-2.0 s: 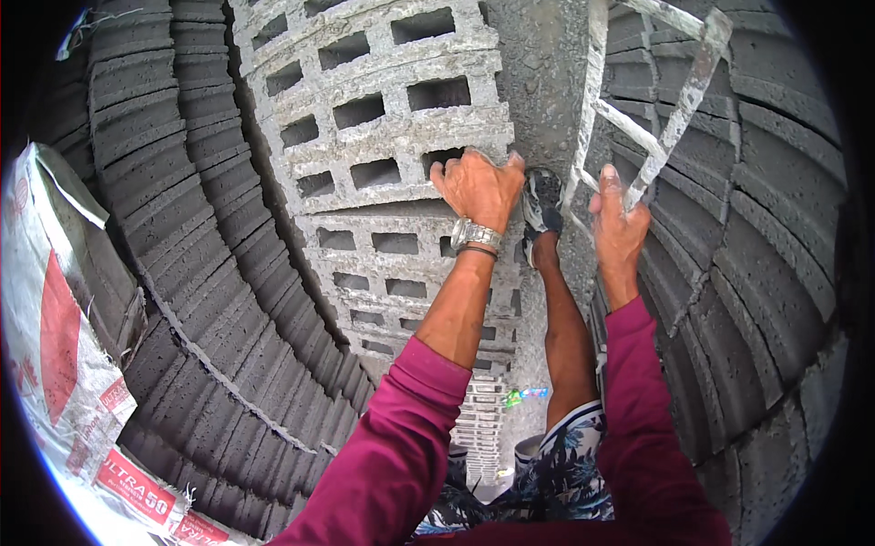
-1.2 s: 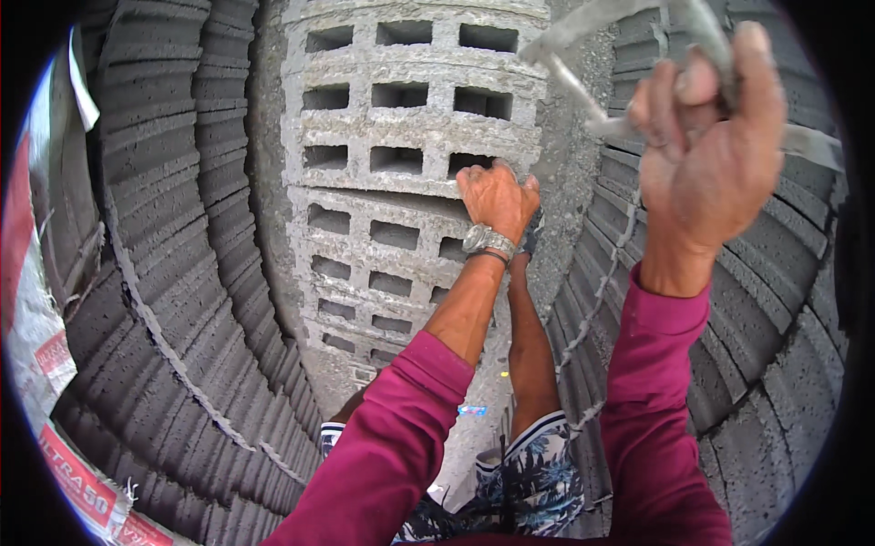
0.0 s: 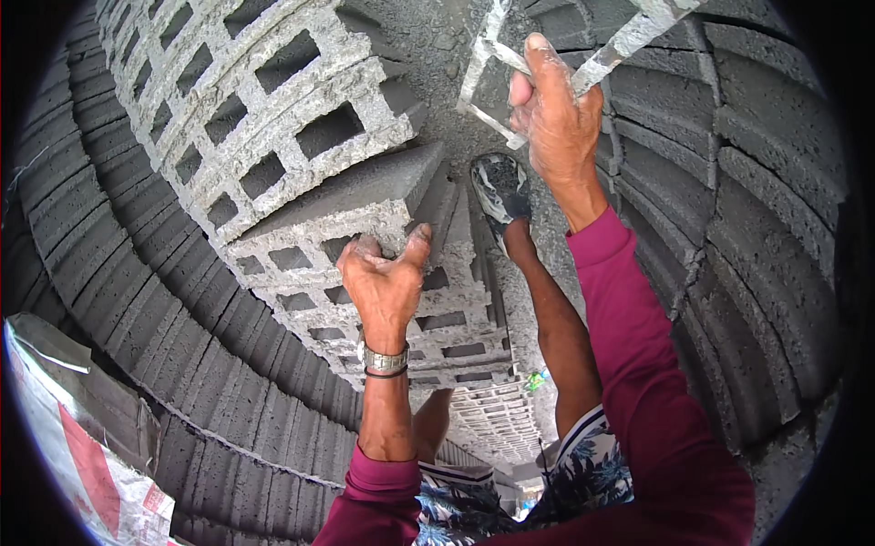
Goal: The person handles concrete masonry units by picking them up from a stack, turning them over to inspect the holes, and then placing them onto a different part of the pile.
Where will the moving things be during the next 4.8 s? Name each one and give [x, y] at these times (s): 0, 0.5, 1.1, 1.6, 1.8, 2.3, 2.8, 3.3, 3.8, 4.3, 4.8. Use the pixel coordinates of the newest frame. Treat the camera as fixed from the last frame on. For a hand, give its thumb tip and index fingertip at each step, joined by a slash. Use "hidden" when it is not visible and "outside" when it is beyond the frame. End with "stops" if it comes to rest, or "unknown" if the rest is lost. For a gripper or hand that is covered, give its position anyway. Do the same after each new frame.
white metal ladder-shaped frame: [561, 41] [536, 43] [558, 1] [557, 1] outside outside outside [279, 33] [236, 72] stops
gray three-hole concrete block: [424, 379] [424, 379] [424, 379] [424, 379] [424, 379] [424, 379] [424, 379] [424, 379] [432, 364] [429, 360] [427, 512]
gray three-hole concrete block: [262, 175] [262, 175] [270, 171] [271, 192] [268, 193] [268, 190] [272, 186] stops
left hand: [421, 235]/[386, 274] [432, 218]/[402, 251] [407, 99]/[379, 128] [392, 151]/[363, 192] [386, 156]/[354, 200] [384, 157]/[347, 209] [408, 136]/[377, 175] [346, 356]/[331, 345] [375, 377]/[358, 364] [372, 365]/[363, 366] [366, 520]/[362, 517]
right hand: [520, 52]/[514, 92] [511, 78]/[506, 118] [520, 62]/[517, 112] [511, 14]/[499, 25] outside outside/[469, 29] [499, 16]/[499, 57] [353, 112]/[381, 49] [457, 385]/[483, 366] [443, 360]/[466, 358] [449, 514]/[480, 505]

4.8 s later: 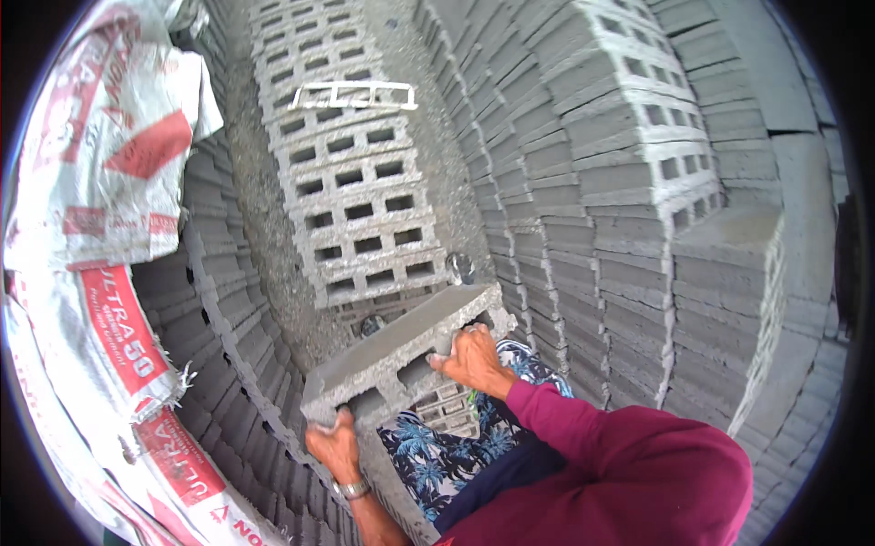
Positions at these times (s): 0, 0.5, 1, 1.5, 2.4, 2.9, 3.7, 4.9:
gray three-hole concrete block: [413, 360] [698, 251] [763, 197] [742, 197] hidden hidden [773, 197] [773, 197]
gray three-hole concrete block: [380, 278] hidden hidden hidden [389, 287] [386, 320] [717, 112] [728, 163]
left hand: [344, 412]/[336, 421] [563, 395]/[501, 462] [734, 224]/[713, 250] [717, 227]/[691, 218] [341, 293]/[322, 300] [326, 346]/[318, 359] [678, 179]/[638, 259] [428, 267]/[413, 268]
right hand: [433, 360]/[458, 352] [719, 255]/[728, 248] [753, 200]/[768, 212] [759, 193]/[765, 194] [395, 285]/[419, 289] [404, 315]/[425, 317] [755, 120]/[769, 134] [750, 121]/[742, 115]

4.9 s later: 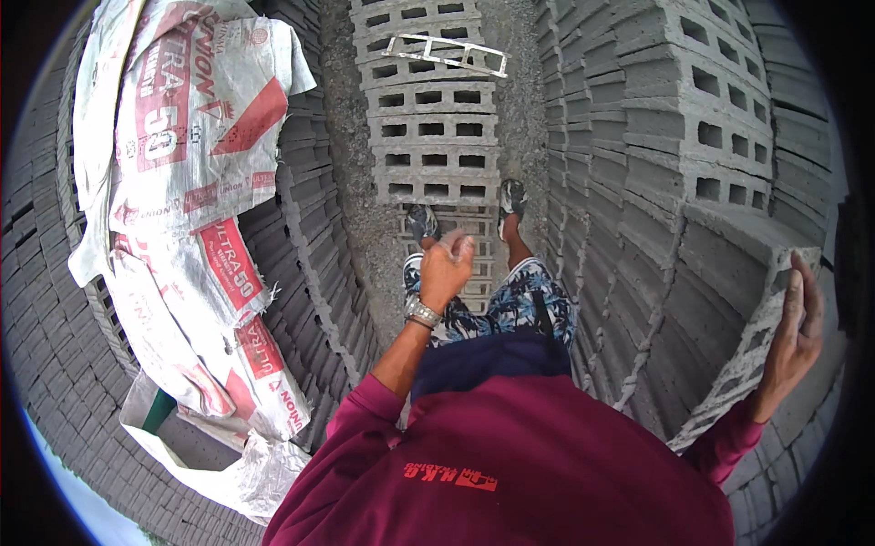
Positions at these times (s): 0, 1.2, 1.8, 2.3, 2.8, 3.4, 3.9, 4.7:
gray three-hole concrete block: [435, 191] [444, 218] [593, 177] [793, 199] [776, 200] [792, 226] stops
gray three-hole concrete block: [435, 160] [435, 160] [435, 160] [435, 160] [435, 160] [435, 160] [440, 167] [442, 181]
left hand: [474, 243]/[464, 235] [396, 228]/[384, 236] [436, 255]/[413, 287] [761, 201]/[719, 217] [768, 203]/[726, 199] [362, 196]/[360, 200] [397, 168]/[380, 174] [350, 237]/[341, 257]
right hand: [786, 279]/[789, 260] [465, 218]/[484, 225] [645, 182]/[676, 182] [811, 220]/[817, 237] [792, 209]/[799, 219] [523, 169]/[532, 166] [445, 167]/[469, 174] [465, 179]/[498, 176]

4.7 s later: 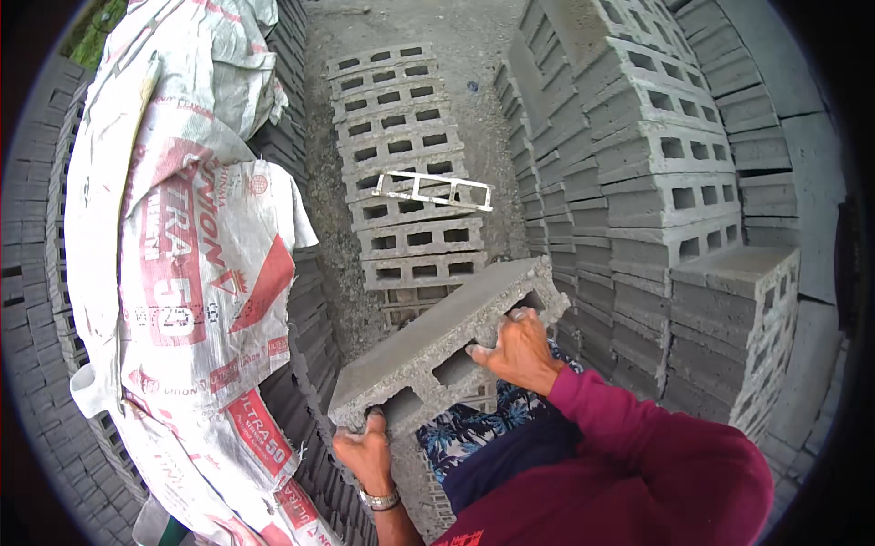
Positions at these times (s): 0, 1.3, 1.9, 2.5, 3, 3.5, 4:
gray three-hole concrete block: [451, 355] [745, 233] [752, 232] stops
gray three-hole concrete block: [425, 270] [425, 270] [425, 270] [422, 279] [419, 321] [645, 150] [760, 158]
left hand: [373, 414]/[365, 430] [706, 220]/[691, 246] [363, 316]/[352, 320] [378, 285]/[366, 293] [352, 362]/[341, 371] [495, 254]/[454, 323] [712, 167]/[695, 185]
right hand: [473, 351]/[500, 341] [767, 224]/[776, 234] [466, 284]/[480, 286] [432, 279]/[448, 284] [443, 322]/[468, 320] [650, 166]/[675, 163] [753, 170]/[767, 185]

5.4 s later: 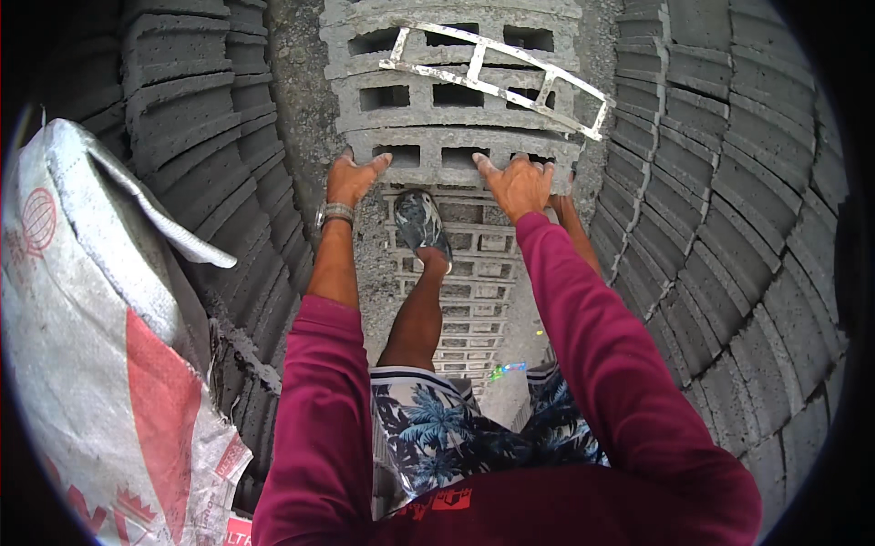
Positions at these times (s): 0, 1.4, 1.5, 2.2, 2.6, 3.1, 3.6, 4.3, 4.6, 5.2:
white metal ladder-shaped frame: [495, 75] [495, 75] [495, 75] [495, 75] [495, 75] [495, 75] [495, 75] [512, 26] [630, 24] [636, 68]
gray three-hole concrete block: [458, 96] [458, 96] [458, 96] [458, 96] [458, 96] [458, 96] [458, 96] [458, 96] [466, 99] [439, 125]

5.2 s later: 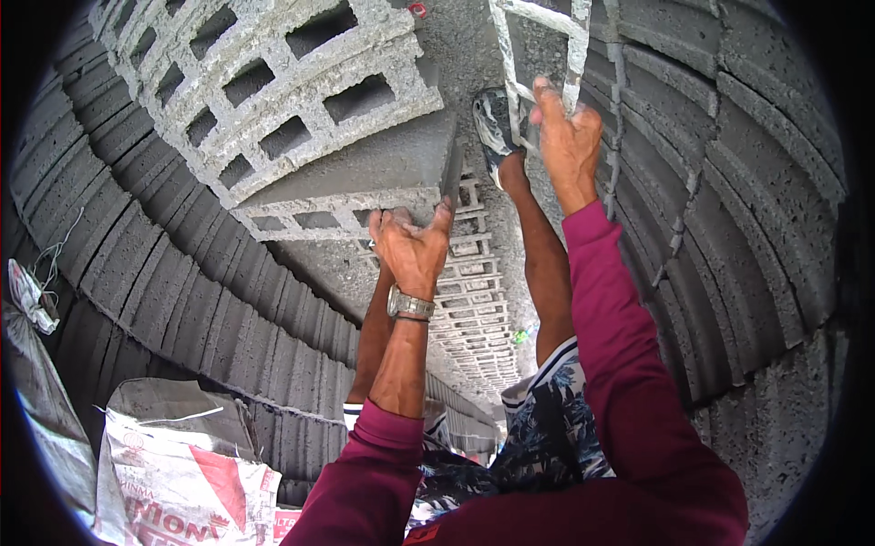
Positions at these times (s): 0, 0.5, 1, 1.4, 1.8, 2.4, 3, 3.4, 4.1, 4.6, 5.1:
white metal ladder-shaped frame: [541, 41] [500, 44] [559, 6] outside outside outside outside outside outside hidden hidden
gray three-hole concrete block: [284, 138] [284, 138] [284, 138] [280, 143] [282, 165] [278, 166] [290, 155] stops
gray three-hole concrete block: [249, 82] [249, 82] [249, 82] [249, 82] [249, 82] [249, 82] [250, 92] [245, 118] [264, 106] [258, 98] [258, 98]
gray three-hole concrete block: [213, 30] [213, 30] [213, 30] [213, 30] [213, 30] [213, 30] [213, 30] [213, 30] [213, 30] [209, 34] [223, 63]
left hand: [443, 208]/[413, 228] [436, 222]/[406, 248] [456, 173]/[422, 175] [431, 75]/[396, 102] [406, 137]/[377, 179] [408, 140]/[384, 178] [406, 14]/[368, 41] [373, 64]/[335, 101] [418, 53]/[382, 73] outside outside/[339, 15]
right hand: [540, 84]/[534, 119] [489, 77]/[479, 106] [536, 51]/[525, 88] [528, 27]/[518, 59] [517, 4]/[511, 34] outside/[479, 34] outside/[525, 23] outside outside outside outside

